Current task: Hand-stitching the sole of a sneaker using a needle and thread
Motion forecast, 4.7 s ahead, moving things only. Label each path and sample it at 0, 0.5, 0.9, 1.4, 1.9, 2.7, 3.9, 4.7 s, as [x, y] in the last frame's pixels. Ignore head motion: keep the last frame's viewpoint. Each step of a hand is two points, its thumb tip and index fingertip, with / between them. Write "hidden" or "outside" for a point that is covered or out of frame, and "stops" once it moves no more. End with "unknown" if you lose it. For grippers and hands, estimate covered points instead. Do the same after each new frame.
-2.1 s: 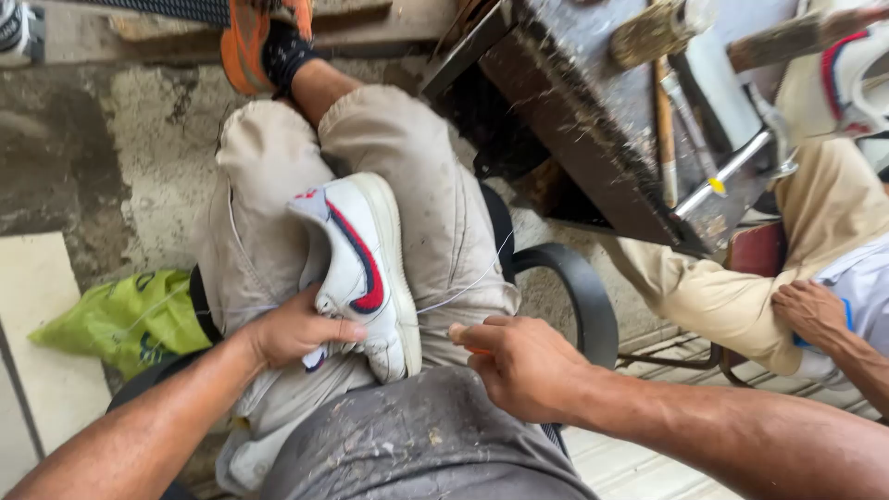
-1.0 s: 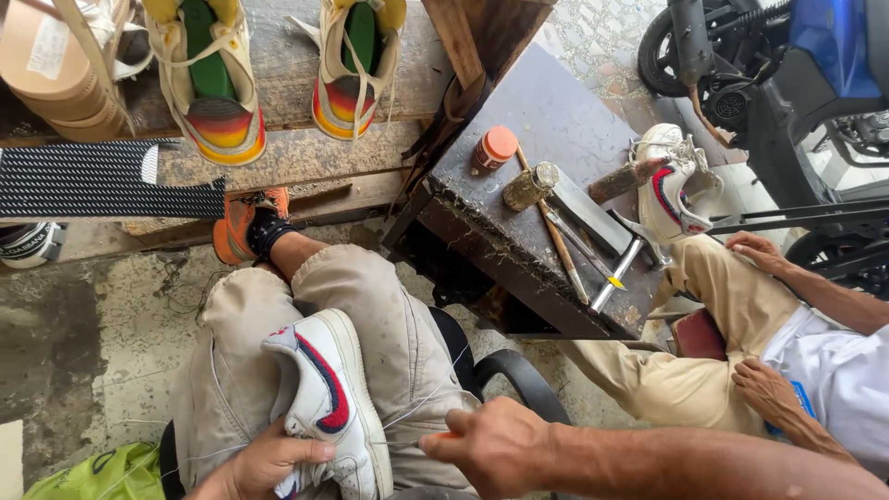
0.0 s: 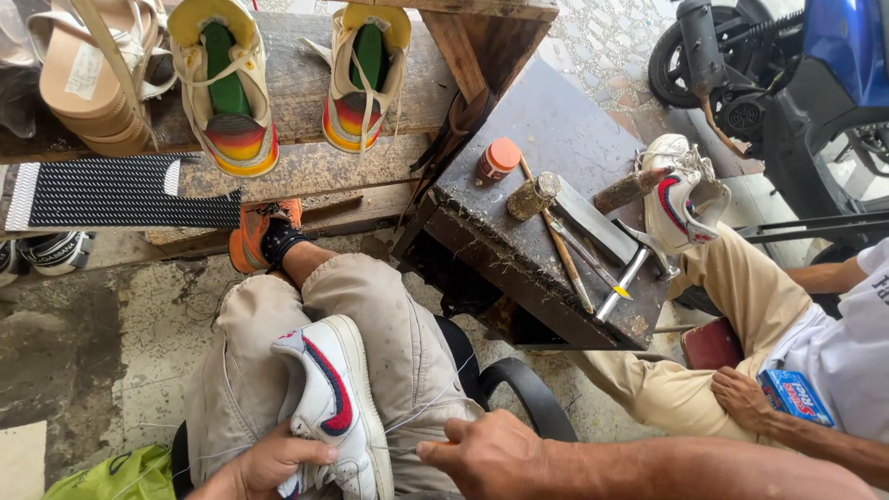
white sneaker with red swoosh: [335, 408] [338, 409] [339, 408] [342, 397] [362, 405] [360, 406] [357, 420] [359, 415]
orange-handled stitching awl: hidden hidden hidden [463, 421] [476, 390] [468, 382] [487, 416] [493, 393]
white stitching thread: [421, 412] [421, 412] [421, 412] hidden hidden outside [221, 472] [222, 466]
left hand: [335, 457]/[353, 426] [336, 459]/[355, 429] [344, 459]/[360, 424] [357, 435]/[351, 415] [393, 409]/[379, 387] [163, 480]/[172, 481] [397, 459]/[392, 425] [368, 414]/[362, 399]
right hand: [448, 472]/[416, 446] [444, 476]/[418, 453] [429, 485]/[399, 454] [390, 437]/[396, 432] [403, 418]/[408, 409] [409, 399]/[426, 394] [407, 418]/[420, 413] [420, 434]/[440, 417]

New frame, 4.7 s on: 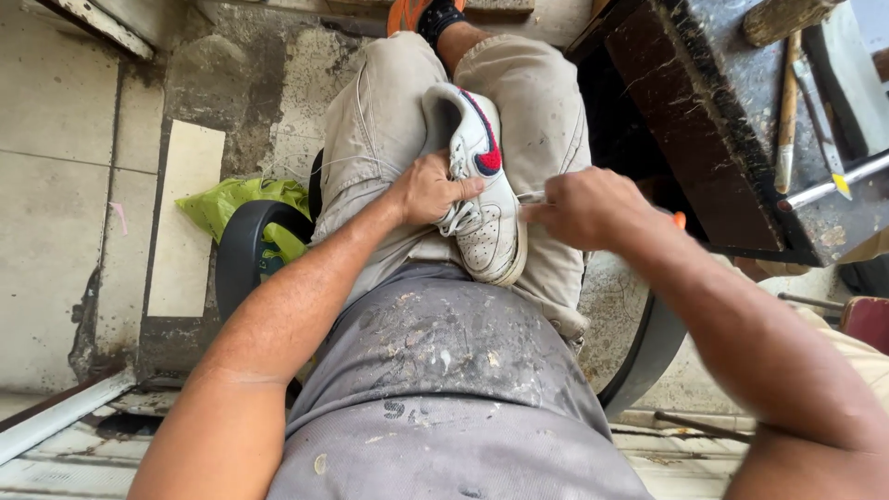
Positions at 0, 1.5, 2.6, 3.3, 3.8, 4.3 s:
orange-handled stitching awl: [625, 211] [703, 271] [720, 328] [574, 263] [588, 306] [581, 297]
white stitching thread: [358, 158] [548, 220] [403, 136] [331, 172] [393, 171] [550, 202]
left hand: [488, 181]/[485, 171] [479, 190]/[480, 183] [247, 80]/[244, 108] [141, 90]/[152, 117] [388, 100]/[365, 71] [495, 217]/[510, 185]
right hand: [531, 219]/[553, 218] [623, 263]/[642, 274] [693, 295]/[735, 246] [493, 232]/[540, 215] [580, 278]/[595, 249] [581, 323]/[587, 283]

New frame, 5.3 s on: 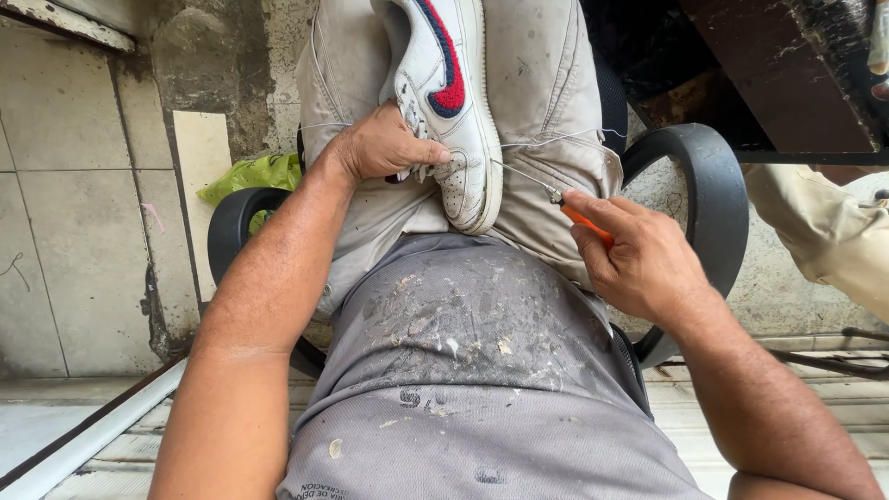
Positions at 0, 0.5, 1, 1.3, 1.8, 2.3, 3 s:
orange-handled stitching awl: [572, 210] [566, 169] [574, 175] [585, 182] [553, 171] [536, 172] [555, 186]
left hand: [459, 162]/[466, 125] [453, 161]/[471, 138] [452, 161]/[466, 139] [448, 163]/[463, 137] [449, 166]/[465, 143] [450, 168]/[468, 148] [442, 174]/[463, 159]
right hand: [578, 229]/[562, 198] [577, 179]/[551, 164] [586, 191]/[557, 171] [593, 201]/[571, 176] [563, 191]/[527, 164] [560, 191]/[520, 167] [573, 206]/[550, 180]

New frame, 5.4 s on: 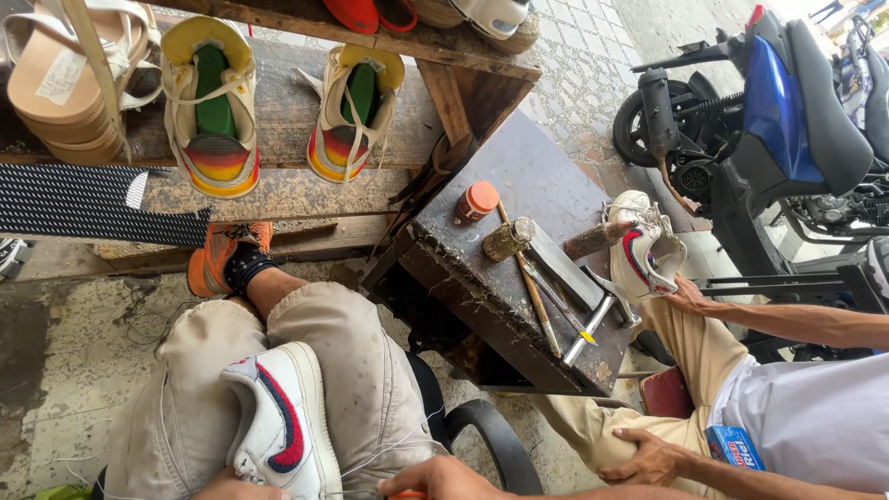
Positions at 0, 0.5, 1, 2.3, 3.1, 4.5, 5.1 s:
white sneaker with red swoosh: hidden hidden [281, 443] [295, 440] [307, 439] [306, 461] [317, 450]
orange-handled stitching awl: [403, 494] [399, 497] outside [438, 431] [443, 433] [443, 465] [473, 433]
white stitching thread: [378, 453] [378, 453] hidden hidden [188, 465] hidden hidden
right hand: outside/[380, 489] outside/[378, 493] outside [382, 439]/[378, 453] [368, 452]/[389, 441] [365, 469]/[385, 464] [361, 472]/[411, 453]

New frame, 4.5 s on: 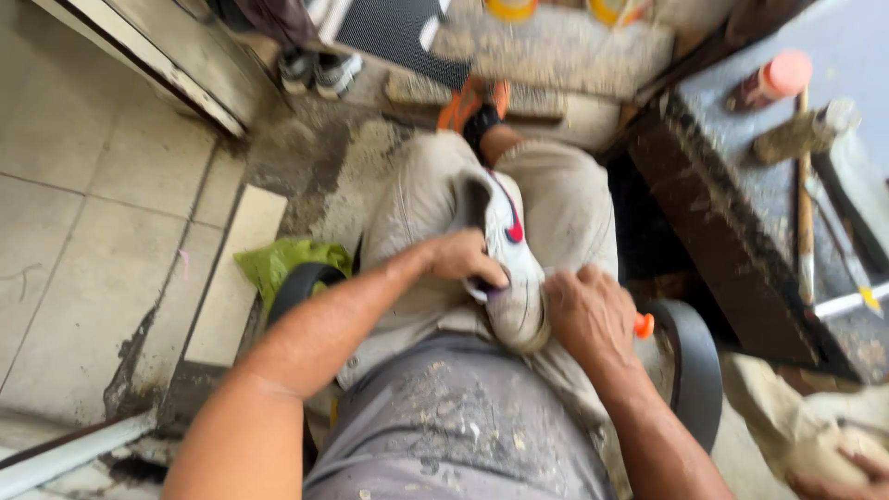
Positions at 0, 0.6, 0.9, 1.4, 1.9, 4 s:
orange-handled stitching awl: [622, 317] [673, 296] [654, 347] [623, 435] [608, 319] hidden
white stitching thread: hidden hidden hidden [562, 272] [571, 276] [433, 225]
left hand: [505, 282]/[504, 274] [520, 254]/[514, 256] [512, 259]/[515, 254] [515, 258]/[504, 251] [514, 258]/[511, 247] [366, 182]/[350, 207]
right hand: [550, 286]/[566, 294] [548, 281]/[596, 290] [579, 325]/[576, 305] [566, 405]/[564, 381] [602, 273]/[624, 271] unknown

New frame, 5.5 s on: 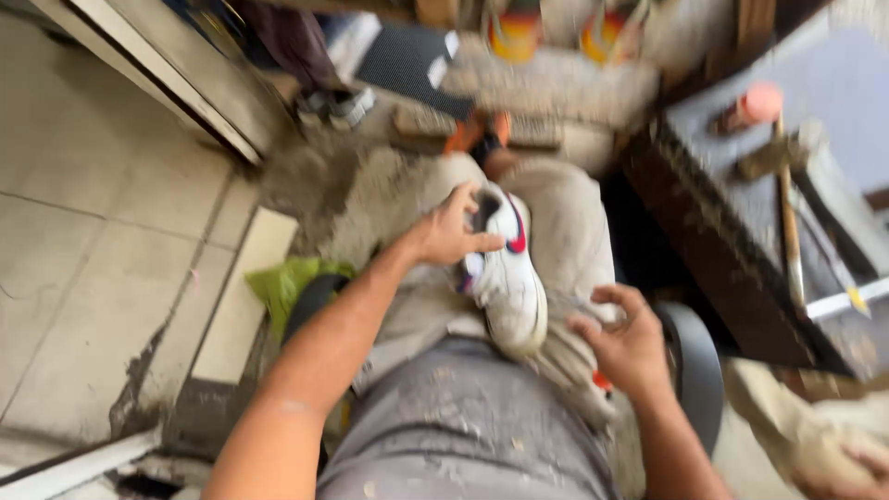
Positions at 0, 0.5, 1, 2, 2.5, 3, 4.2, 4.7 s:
orange-handled stitching awl: [603, 375] [603, 375] [597, 376] [599, 357] [598, 342] [600, 343] hidden hidden
left hand: [494, 247]/[470, 192] [501, 257]/[503, 243] [506, 298]/[519, 273] [509, 314]/[527, 295] [513, 309]/[526, 294] [514, 312]/[524, 288] [512, 301]/[520, 283] [505, 306]/[519, 285]
right hand: [572, 324]/[598, 301] [575, 393]/[597, 364] [599, 396]/[601, 364] [608, 371]/[594, 347] [612, 357]/[592, 337] [608, 360]/[590, 336] unknown

